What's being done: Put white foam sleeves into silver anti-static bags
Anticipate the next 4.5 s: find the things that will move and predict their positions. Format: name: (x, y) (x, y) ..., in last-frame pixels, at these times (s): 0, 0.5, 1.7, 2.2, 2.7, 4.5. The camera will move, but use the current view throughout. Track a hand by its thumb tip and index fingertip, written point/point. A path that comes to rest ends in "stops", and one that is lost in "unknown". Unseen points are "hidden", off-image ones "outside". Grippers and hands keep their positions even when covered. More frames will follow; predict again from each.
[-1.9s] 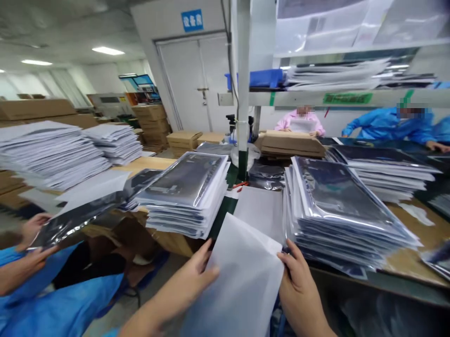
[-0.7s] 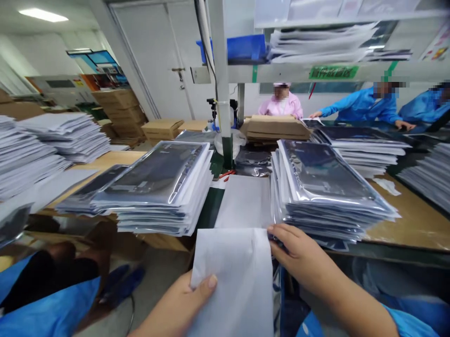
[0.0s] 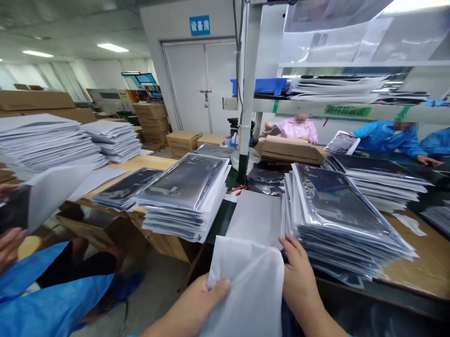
white foam sleeve: (245, 290) (244, 289) (249, 298) (257, 297) (262, 299) (224, 234)
left hand: (231, 279)/(240, 281) (229, 271)/(236, 273) (225, 270)/(225, 263) (234, 279)/(234, 274) (239, 276)/(236, 271) (197, 244)/(198, 233)
right hand: (278, 253)/(277, 239) (277, 252)/(280, 237) (285, 252)/(275, 247) (295, 253)/(286, 241) (310, 251)/(302, 247) unknown

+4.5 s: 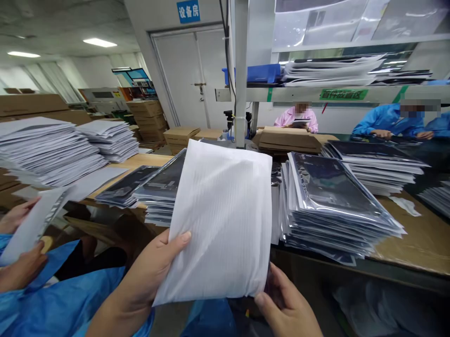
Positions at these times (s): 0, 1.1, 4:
white foam sleeve: (219, 223) (223, 216) (252, 210)
left hand: (193, 233)/(195, 224) (209, 232)/(202, 222) (242, 201)/(236, 199)

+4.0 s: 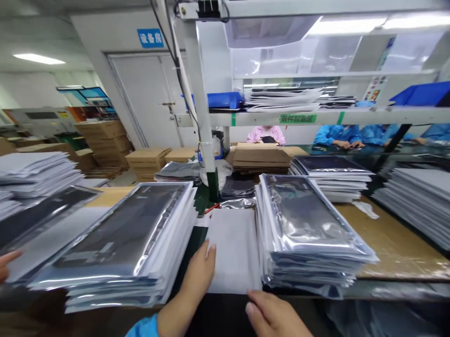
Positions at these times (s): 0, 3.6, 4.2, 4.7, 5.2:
white foam sleeve: (232, 249) (254, 268) stops
silver anti-static bag: (307, 212) (295, 242) (296, 243) (296, 238) (320, 246)
left hand: (217, 245)/(212, 240) (270, 230)/(272, 228) (268, 235)/(270, 237) (265, 225)/(269, 231) (285, 228)/(290, 235)

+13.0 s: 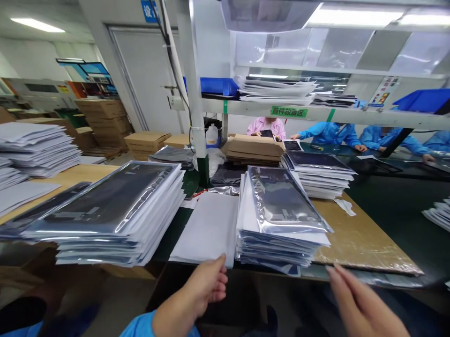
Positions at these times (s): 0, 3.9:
white foam sleeve: (208, 227) (306, 197)
silver anti-static bag: (283, 198) (329, 245)
left hand: (226, 247)/(228, 262) (304, 262)/(290, 230)

